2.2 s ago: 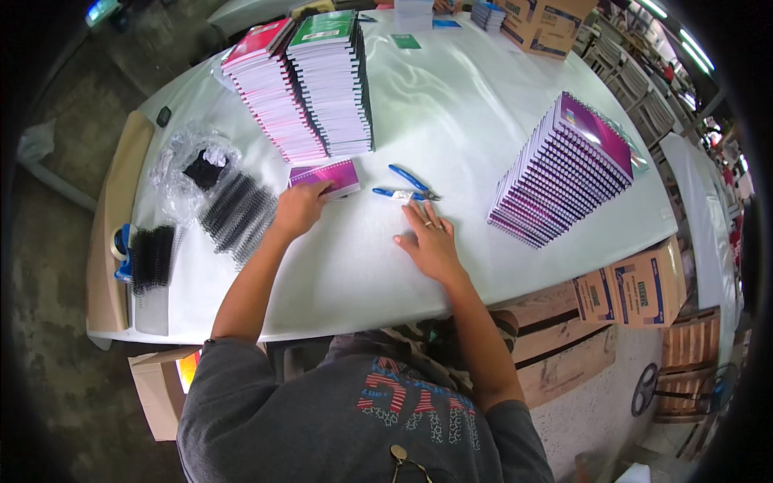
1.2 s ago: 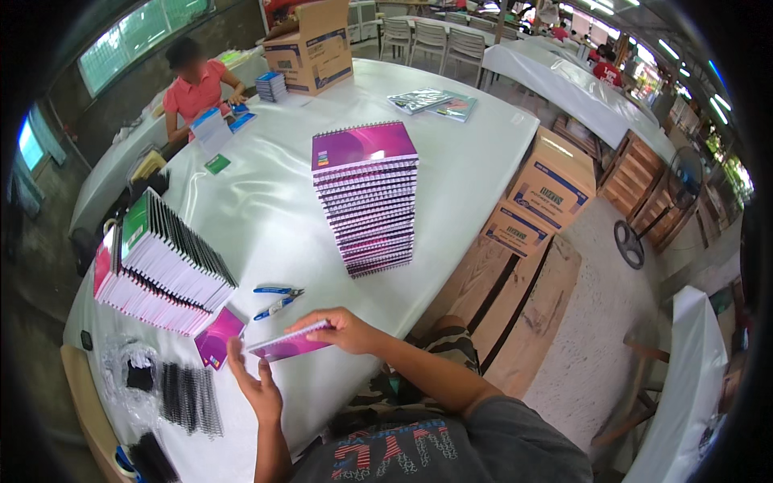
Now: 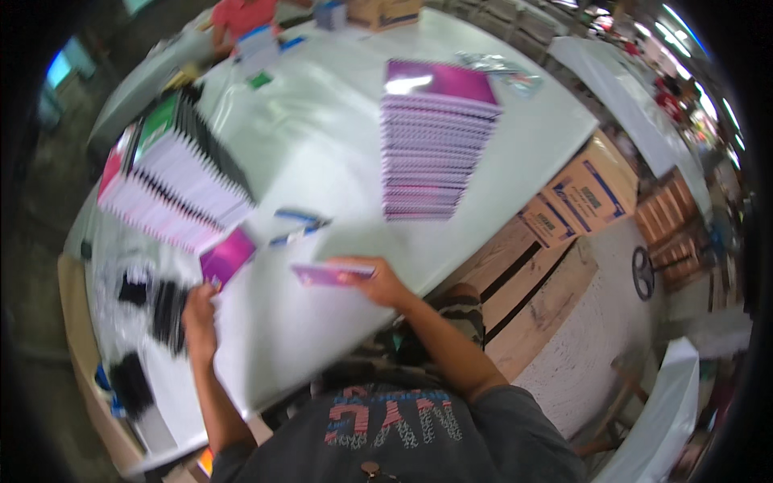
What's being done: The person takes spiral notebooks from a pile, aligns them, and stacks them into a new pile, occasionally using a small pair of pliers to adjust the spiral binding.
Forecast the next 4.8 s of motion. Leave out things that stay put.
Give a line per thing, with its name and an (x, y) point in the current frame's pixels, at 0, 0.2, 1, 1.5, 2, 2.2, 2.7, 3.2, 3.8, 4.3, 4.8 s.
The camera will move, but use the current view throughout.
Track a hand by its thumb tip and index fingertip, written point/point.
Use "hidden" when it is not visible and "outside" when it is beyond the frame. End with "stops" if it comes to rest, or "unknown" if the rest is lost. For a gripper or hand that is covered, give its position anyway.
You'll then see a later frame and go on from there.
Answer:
purple notebook: (331, 274) (337, 269) (332, 274) (329, 277) (335, 283) (337, 286) (346, 298) (328, 311) (337, 308) (396, 265) (362, 303)
black spiral coil: hidden (286, 275) (258, 291) (263, 278) (295, 279) (297, 274) (299, 269) (299, 291) (325, 296) (345, 283) (362, 272)
left hand: (204, 295)/(210, 298) (285, 275)/(288, 288) (271, 249)/(265, 278) (278, 260)/(276, 271) (292, 289)/(292, 273) (312, 289)/(294, 244) (332, 330)/(302, 279) (323, 292)/(261, 246) (351, 326)/(287, 252) (344, 290)/(349, 263) (343, 272)/(348, 261)
right hand: (339, 278)/(329, 263) (349, 272)/(340, 257) (345, 278)/(336, 264) (343, 280)/(334, 267) (340, 287)/(329, 273) (345, 295)/(334, 278) (355, 306)/(340, 284) (345, 308)/(329, 291) (344, 307)/(327, 285) (347, 307)/(349, 240) (356, 280)/(361, 279)

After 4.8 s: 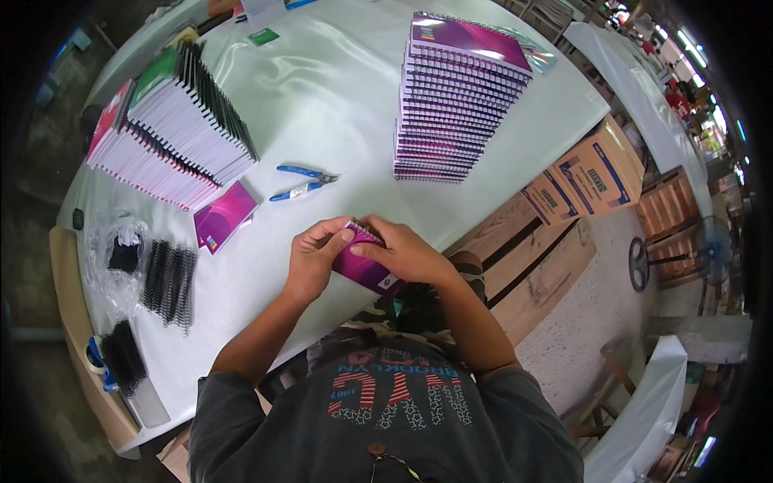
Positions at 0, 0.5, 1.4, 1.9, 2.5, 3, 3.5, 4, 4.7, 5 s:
purple notebook: (365, 264) (358, 260) (418, 254) (438, 263) (416, 276) (412, 280) (409, 285) (407, 286) (405, 285) (399, 298)
black spiral coil: (366, 232) (355, 231) (427, 255) (439, 261) (412, 270) (410, 276) (404, 277) (404, 279) (396, 277) (391, 298)
blue-handled pliers: (307, 180) (307, 180) (307, 180) (335, 207) (381, 279) (378, 281) (371, 283) (374, 283) (317, 221) (297, 211)
left hand: (346, 231)/(352, 221) (340, 237)/(346, 225) (397, 300)/(395, 302) (331, 225)/(318, 211) (372, 264)/(410, 286) (371, 267)/(404, 292) (361, 271)/(394, 296) (361, 262)/(392, 296) (326, 250)/(326, 219) (363, 258)/(360, 237)
right hand: (360, 240)/(364, 240) (363, 242)/(362, 229) (454, 195)/(427, 196) (443, 190)/(434, 230) (402, 208)/(398, 237) (396, 213)/(398, 240) (388, 219)/(393, 244) (388, 221)/(386, 249) (381, 207)/(380, 243) (366, 230)/(359, 256)

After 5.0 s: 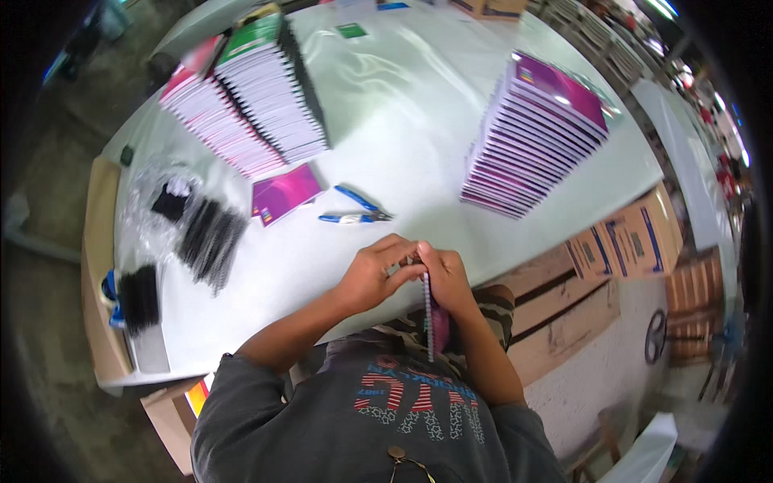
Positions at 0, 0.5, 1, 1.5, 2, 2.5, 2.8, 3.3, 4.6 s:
purple notebook: (434, 314) (462, 306) (534, 292) (561, 81) (556, 84) (562, 92) stops
black spiral coil: (428, 312) (461, 306) (512, 289) (532, 91) (529, 98) (519, 103) (519, 103) (519, 103) hidden
left hand: (413, 268)/(416, 247) (173, 205)/(151, 205) (488, 316)/(509, 278) (533, 101)/(537, 76) (518, 68)/(497, 58) (406, 148)/(406, 145) (424, 162)/(423, 159) (432, 179)/(431, 175) (405, 196)/(408, 174)
right hand: (423, 242)/(409, 266) (485, 234)/(465, 267) (610, 273)/(576, 256) (583, 117)/(583, 100) (592, 120)/(594, 108) (536, 285)/(533, 283) (432, 253)/(435, 253) (422, 268)/(427, 270) (489, 295)/(495, 288)

